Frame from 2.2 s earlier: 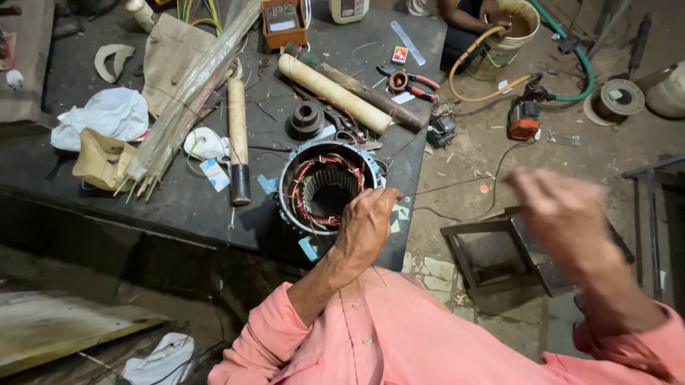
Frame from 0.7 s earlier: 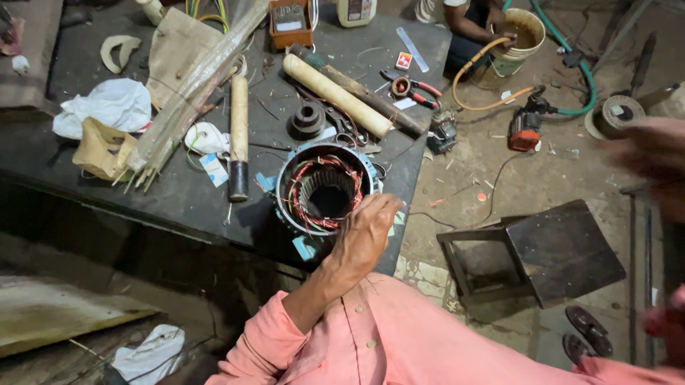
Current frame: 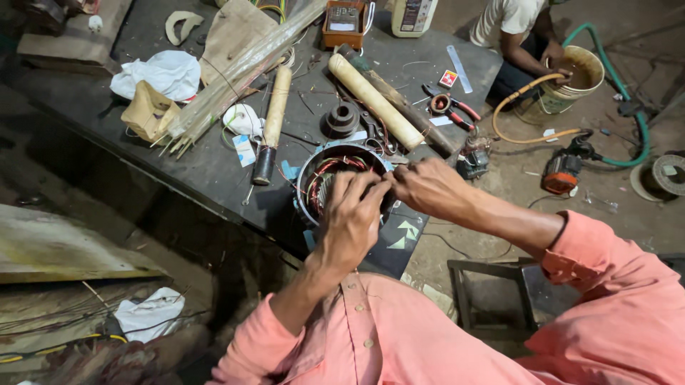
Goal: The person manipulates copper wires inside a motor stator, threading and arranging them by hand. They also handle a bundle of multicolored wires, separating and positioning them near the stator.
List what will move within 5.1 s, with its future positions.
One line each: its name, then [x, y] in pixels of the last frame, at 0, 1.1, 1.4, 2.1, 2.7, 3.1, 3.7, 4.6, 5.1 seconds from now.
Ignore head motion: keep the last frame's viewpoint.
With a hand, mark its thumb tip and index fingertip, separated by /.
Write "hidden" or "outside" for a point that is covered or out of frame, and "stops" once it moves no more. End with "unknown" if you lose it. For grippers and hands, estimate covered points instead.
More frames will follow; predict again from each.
twisted copper lead wire: hidden [344, 260] [344, 260] [344, 260] [344, 260] [344, 260] [344, 260] [344, 260] [329, 273]
left hand: [372, 205]/[385, 180] [316, 201]/[326, 183] [306, 208]/[313, 192] [293, 200]/[298, 184] [262, 214]/[264, 201] [269, 226]/[270, 212] [265, 231]/[266, 218] [319, 230]/[322, 217] [325, 219]/[321, 214]
right hand: [404, 188]/[402, 180] [446, 200]/[444, 176] [410, 184]/[408, 172] [577, 209]/[568, 188] [395, 156]/[389, 146] [372, 158]/[376, 151] [485, 140]/[467, 129] [363, 258]/[376, 253] [370, 247]/[368, 235]

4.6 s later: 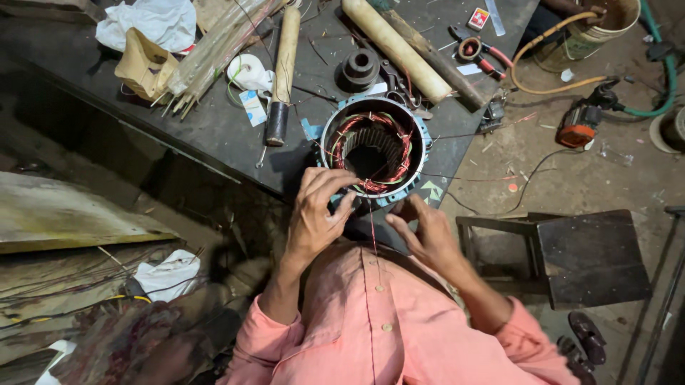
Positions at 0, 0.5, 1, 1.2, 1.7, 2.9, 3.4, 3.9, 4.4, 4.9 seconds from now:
twisted copper lead wire: [374, 235] [363, 235] [358, 235] [363, 238] [366, 221] stops
left hand: [350, 191]/[353, 178] [354, 180]/[351, 175] [347, 175]/[340, 176] [350, 179]/[346, 179] [355, 178]/[349, 174] [324, 155]/[323, 147] [309, 105]/[311, 100] [312, 100]/[314, 95] [329, 96]/[332, 92] [333, 103]/[336, 82]
right hand: [391, 219]/[404, 213] [401, 207]/[398, 195] [406, 204]/[396, 183] [409, 209]/[396, 185] [419, 221]/[393, 187] [415, 209]/[398, 180] stops

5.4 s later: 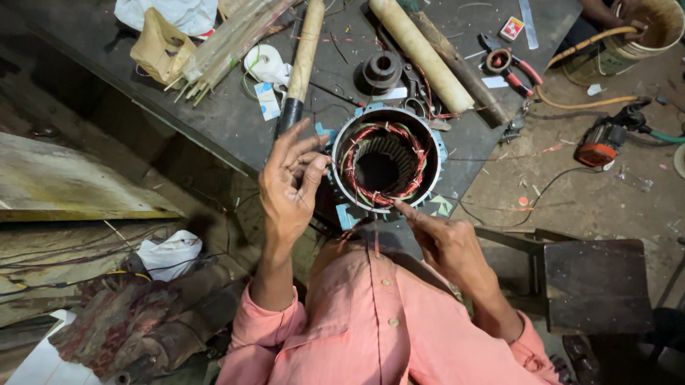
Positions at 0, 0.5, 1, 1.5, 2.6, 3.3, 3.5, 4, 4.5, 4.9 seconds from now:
twisted copper lead wire: [376, 244] [376, 244] [376, 244] [407, 257] [408, 261] [401, 258] [398, 258] [389, 257] [377, 249] [379, 240]
left hand: [322, 157]/[303, 120] [327, 168]/[306, 133] [350, 201]/[345, 196] [368, 209]/[352, 190] [350, 186]/[348, 182] stops
right hand: [419, 232]/[402, 200] [424, 219]/[411, 202] [402, 223]/[400, 188] [393, 224]/[389, 211] [386, 231]/[381, 212] [392, 233]/[380, 212] [390, 234]/[379, 212] [386, 233]/[376, 206] [392, 207]/[396, 192] [376, 204]/[380, 189]

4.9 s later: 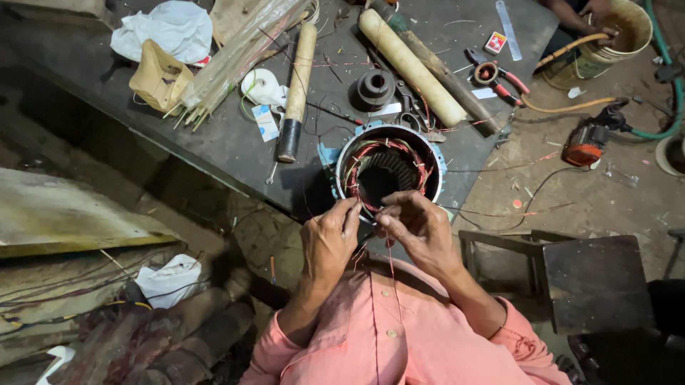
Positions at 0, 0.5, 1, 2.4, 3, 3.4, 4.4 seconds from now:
thin copper lead wire: [396, 214] [397, 213] [398, 213] [426, 204] [438, 209] [435, 207] [438, 179]
right hand: [384, 218]/[385, 204] [389, 216]/[387, 207] [391, 214]/[389, 211] [428, 201]/[421, 202] [450, 204]/[438, 205] [446, 205]/[435, 204] [427, 161]/[428, 148]

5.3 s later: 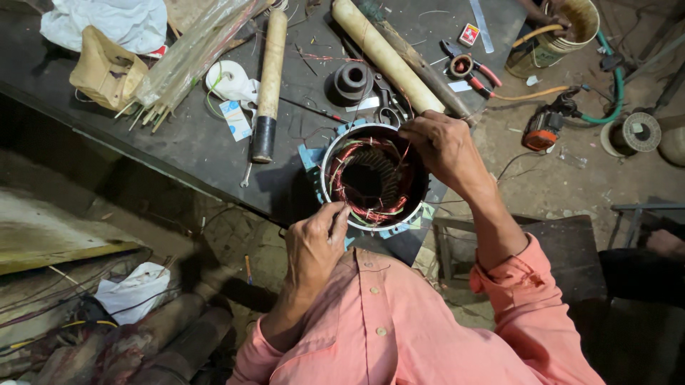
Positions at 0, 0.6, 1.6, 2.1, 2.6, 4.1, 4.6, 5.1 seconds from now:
left hand: [347, 210]/[343, 206] [346, 211]/[342, 206] [347, 205]/[340, 206] [343, 206]/[337, 194] [341, 201]/[337, 192] [348, 201]/[343, 201] stops
right hand: [406, 135]/[404, 127] [424, 154]/[436, 138] [635, 223]/[635, 220] [400, 230]/[399, 221] [372, 194]/[378, 191] [376, 195]/[383, 199] stops

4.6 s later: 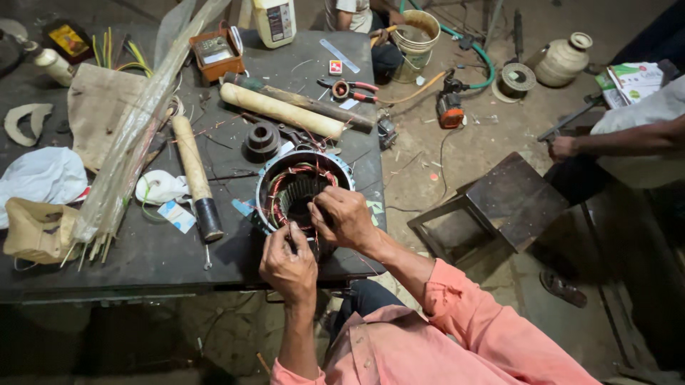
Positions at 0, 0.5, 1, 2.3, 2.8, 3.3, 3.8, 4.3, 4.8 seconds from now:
left hand: [294, 225]/[291, 227] [294, 223]/[291, 225] [294, 224]/[291, 226] [293, 225]/[290, 226] [294, 224]/[291, 226] [294, 223]/[291, 227] [301, 235]/[290, 225] [316, 223]/[303, 210] [300, 211]/[296, 211]
right hand: [313, 208]/[321, 207] [313, 205]/[320, 205] [312, 207]/[319, 206] [312, 209]/[319, 206] [312, 205]/[320, 206] [313, 206]/[320, 206] [314, 205]/[320, 205] [353, 217]/[355, 199] [352, 210]/[346, 205]

